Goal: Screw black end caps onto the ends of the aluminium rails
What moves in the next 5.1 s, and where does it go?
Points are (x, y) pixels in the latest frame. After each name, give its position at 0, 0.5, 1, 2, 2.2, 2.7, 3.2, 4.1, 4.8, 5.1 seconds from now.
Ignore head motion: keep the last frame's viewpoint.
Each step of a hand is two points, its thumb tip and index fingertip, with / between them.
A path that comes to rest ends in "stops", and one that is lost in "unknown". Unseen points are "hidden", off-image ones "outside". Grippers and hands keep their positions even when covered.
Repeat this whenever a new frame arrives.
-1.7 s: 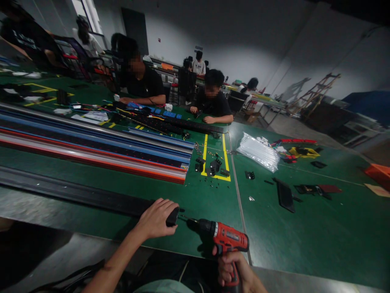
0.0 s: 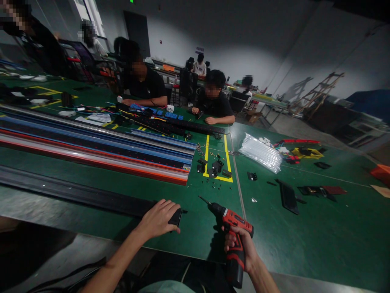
red cordless drill: (235, 224) (234, 224) (238, 234) (230, 238) (231, 238) (231, 240) (231, 231) (229, 225) (229, 227) (229, 229)
right hand: (230, 228)/(225, 228) (230, 228)/(224, 229) (231, 252)/(227, 246) (225, 259)/(219, 253) (225, 260)/(219, 254) (226, 261)/(219, 255) (229, 253)/(221, 248) (229, 244)/(227, 244) (228, 247)/(225, 246) (228, 249)/(225, 249)

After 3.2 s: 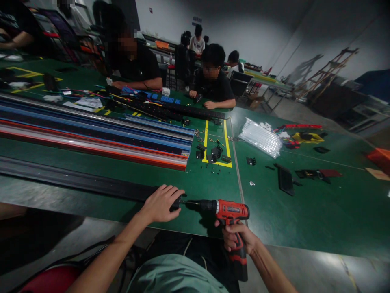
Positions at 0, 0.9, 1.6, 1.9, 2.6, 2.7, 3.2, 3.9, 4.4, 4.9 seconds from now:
red cordless drill: (229, 212) (228, 206) (227, 208) (228, 209) (228, 215) (230, 217) (246, 214) (243, 203) stops
black aluminium rail: (80, 181) (79, 175) (79, 175) (76, 175) (68, 179) (68, 179) (38, 174) outside (23, 165) (35, 165)
left hand: (179, 208)/(185, 193) (179, 209)/(186, 190) (179, 208)/(186, 190) (179, 208)/(185, 189) (178, 208)/(183, 190) (178, 208)/(183, 190) (173, 208)/(181, 192) (168, 193)/(173, 184) (169, 184)/(170, 182) (169, 181)/(166, 182)
right hand: (227, 230)/(220, 226) (227, 223)/(225, 223) (226, 225)/(224, 224) (227, 227)/(224, 227) (226, 232)/(220, 231) (227, 233)/(222, 232) (238, 223)/(233, 223) (236, 207)/(235, 211) stops

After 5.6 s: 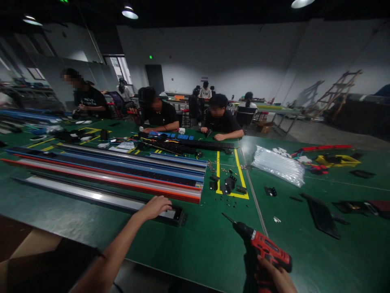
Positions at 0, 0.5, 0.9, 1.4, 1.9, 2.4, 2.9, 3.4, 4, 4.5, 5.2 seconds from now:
red cordless drill: (267, 248) (271, 246) (274, 245) (281, 238) (292, 239) (294, 241) stops
black aluminium rail: (93, 196) (83, 192) (83, 192) (123, 200) stops
orange aluminium rail: (101, 178) (101, 178) (101, 178) (109, 177) (118, 179) (122, 179) (136, 184) (143, 186) (125, 182) (133, 184) (140, 187)
black end cap: hidden hidden hidden hidden hidden hidden hidden (229, 189) (226, 189) (224, 197) (221, 210)
left hand: (171, 207)/(170, 210) (157, 203)/(157, 204) (154, 199)/(153, 198) (185, 201)/(188, 196) (182, 198)/(189, 196) (182, 199)/(189, 199) (195, 204)/(201, 206) (201, 209)/(204, 205) stops

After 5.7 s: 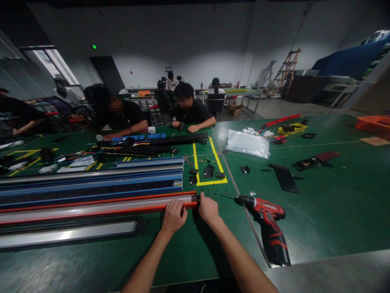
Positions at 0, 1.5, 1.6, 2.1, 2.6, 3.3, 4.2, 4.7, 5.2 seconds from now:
orange aluminium rail: (96, 210) (105, 208) (105, 207) (98, 208) (104, 208) stops
black end cap: (197, 199) (209, 188) (212, 177) (198, 171) stops
black end cap: hidden hidden hidden hidden (210, 172) (200, 199) (200, 201) stops
right hand: (203, 204)/(201, 197) (203, 196)/(206, 182) (208, 184)/(211, 172) (200, 178)/(199, 168) (212, 171)/(214, 171) (203, 198)/(203, 203) (202, 202)/(204, 202) (203, 189)/(202, 190) (203, 194)/(203, 195)

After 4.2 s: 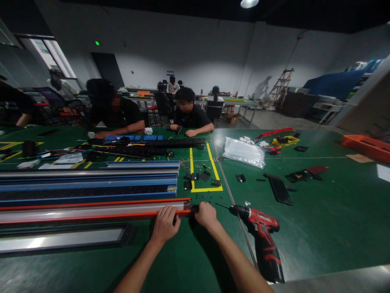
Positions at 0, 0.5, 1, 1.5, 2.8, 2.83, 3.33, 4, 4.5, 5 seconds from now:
red cordless drill: (261, 221) (261, 221) (261, 221) (261, 221) (258, 242) (257, 244) (254, 256) stops
orange aluminium rail: (93, 213) (89, 213) (90, 216) (107, 214) stops
small screw: hidden hidden (201, 201) (200, 233) hidden hidden (201, 237) (201, 240) stops
left hand: (176, 215)/(178, 213) (176, 215)/(178, 212) (180, 223)/(180, 214) (197, 238)/(199, 234) (193, 235)/(195, 235) (194, 235)/(195, 235) (201, 234)/(201, 234) (201, 234)/(200, 234) (203, 235)/(201, 234) (205, 235)/(203, 235)
right hand: (196, 210)/(198, 210) (198, 196)/(197, 197) (198, 201)/(197, 202) (200, 228)/(201, 229) (259, 264)/(261, 269) (259, 267)/(260, 270) (259, 287)/(258, 285) (259, 288)/(258, 285) (256, 284)/(258, 285) (259, 272)/(255, 279)

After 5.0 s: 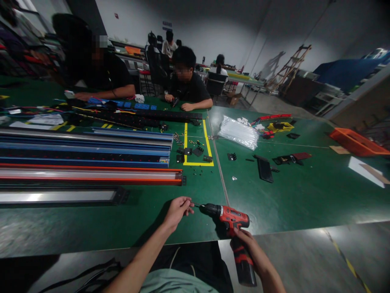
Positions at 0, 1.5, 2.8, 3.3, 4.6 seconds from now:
red cordless drill: (233, 217) (245, 212) (229, 191) (227, 188) (224, 183)
orange aluminium rail: (89, 175) (89, 175) (101, 165) stops
small screw: (192, 204) (202, 186) (186, 182) stops
left hand: (193, 200)/(191, 200) (192, 205)/(191, 197) (182, 184)/(187, 174) stops
right hand: (235, 228)/(231, 232) (244, 235)/(234, 223) (228, 210)/(220, 204) (226, 208)/(219, 202) (225, 193)/(218, 196)

